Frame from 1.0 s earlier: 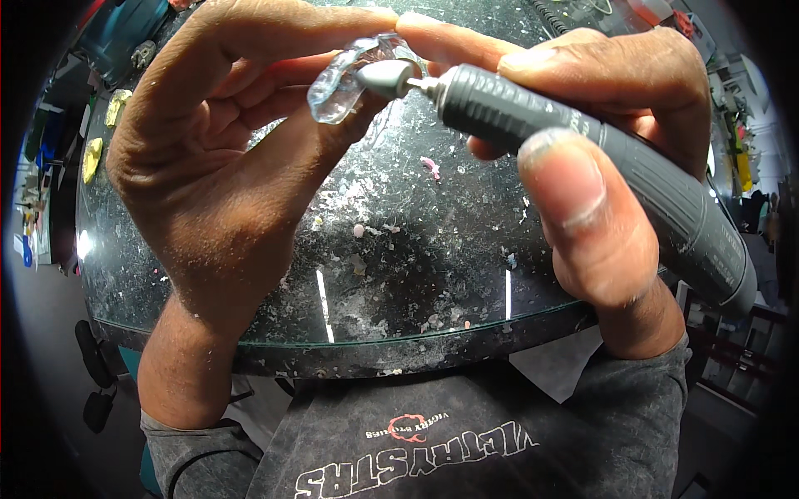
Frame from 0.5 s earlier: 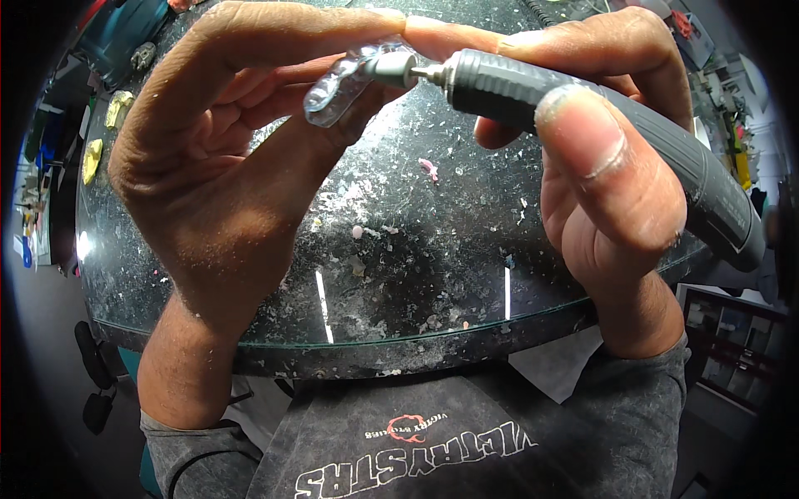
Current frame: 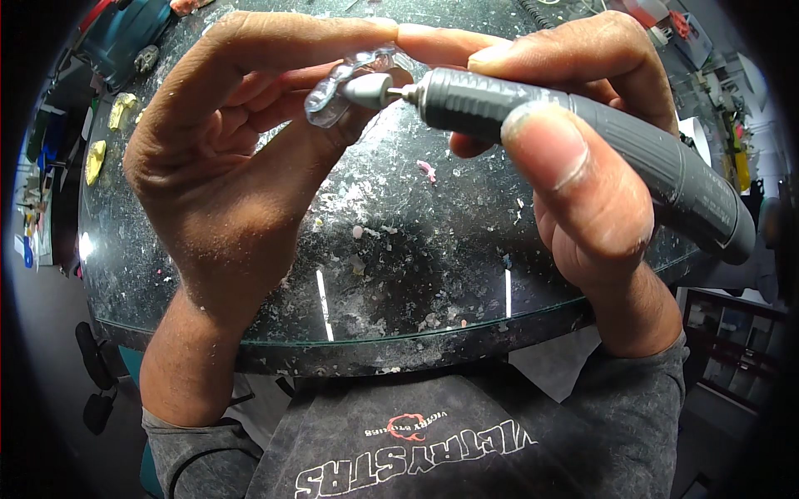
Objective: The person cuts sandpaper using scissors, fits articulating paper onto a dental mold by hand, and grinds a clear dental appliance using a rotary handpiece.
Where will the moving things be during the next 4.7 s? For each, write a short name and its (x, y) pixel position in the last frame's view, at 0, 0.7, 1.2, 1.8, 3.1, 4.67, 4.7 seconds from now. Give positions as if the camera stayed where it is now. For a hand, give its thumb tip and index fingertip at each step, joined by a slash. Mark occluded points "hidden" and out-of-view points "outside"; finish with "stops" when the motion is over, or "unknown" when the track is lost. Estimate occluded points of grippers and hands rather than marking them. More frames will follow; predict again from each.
clear dental appliance: (350, 69) (350, 71) (347, 69) (343, 63) (328, 18) (385, 30) (386, 30)
dark gray rotary handpiece: (589, 130) (584, 130) (578, 137) (580, 130) (643, 108) (656, 136) (657, 140)
left hand: (335, 117)/(320, 40) (338, 118)/(324, 43) (334, 112)/(316, 43) (351, 103)/(331, 30) (301, 70)/outside (373, 141)/(352, 36) (376, 142)/(356, 36)
right hand: (481, 150)/(507, 15) (476, 182)/(481, 29) (494, 216)/(500, 51) (499, 246)/(501, 59) (595, 115)/(591, 18) (583, 108)/(582, 10) (586, 101)/(585, 8)

